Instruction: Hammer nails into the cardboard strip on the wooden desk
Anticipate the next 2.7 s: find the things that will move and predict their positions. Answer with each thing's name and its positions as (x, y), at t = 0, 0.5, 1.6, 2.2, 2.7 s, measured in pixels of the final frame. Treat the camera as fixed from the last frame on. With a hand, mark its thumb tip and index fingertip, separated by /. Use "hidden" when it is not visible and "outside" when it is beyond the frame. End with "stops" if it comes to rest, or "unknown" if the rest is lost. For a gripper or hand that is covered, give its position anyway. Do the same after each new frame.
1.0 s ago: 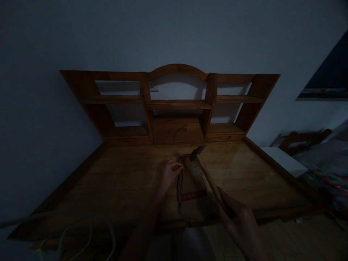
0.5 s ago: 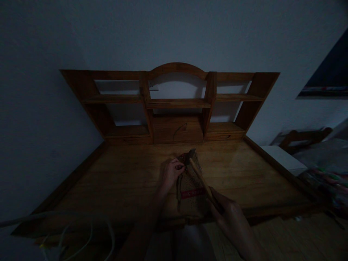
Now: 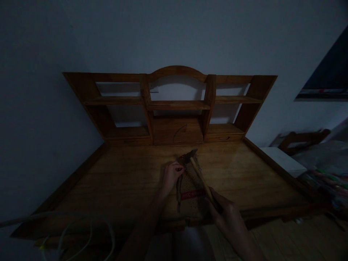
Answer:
wooden-handled hammer: (203, 181) (224, 175) (245, 176) (248, 169) (238, 167)
brown cardboard strip with red band: (191, 187) (191, 187) (211, 177) (225, 164) (226, 167)
left hand: (184, 169)/(186, 169) (173, 175)/(175, 175) (214, 202)/(197, 169) (232, 185)/(215, 162) (231, 183)/(216, 163)
right hand: (210, 201)/(206, 186) (225, 182)/(222, 178) (245, 183)/(240, 185) (248, 174)/(244, 173) (241, 171)/(239, 174)

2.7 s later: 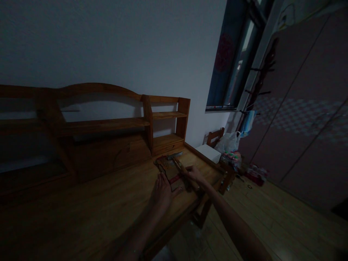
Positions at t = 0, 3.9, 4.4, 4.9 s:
wooden-handled hammer: (181, 170) (186, 167) (166, 176) (97, 211)
right hand: (183, 173)/(183, 175) (189, 173)/(191, 177) (173, 187)/(174, 187) (106, 221)/(108, 220)

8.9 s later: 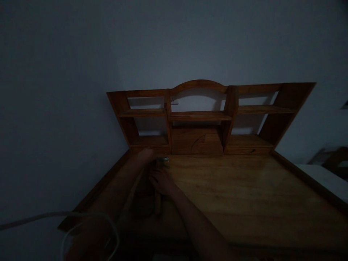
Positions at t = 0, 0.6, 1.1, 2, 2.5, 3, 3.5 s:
left hand: (158, 157)/(153, 157) (153, 160)/(150, 159) (163, 160)/(165, 162) (155, 162)/(155, 160) (163, 160)/(165, 163) (156, 162)/(152, 161) unknown

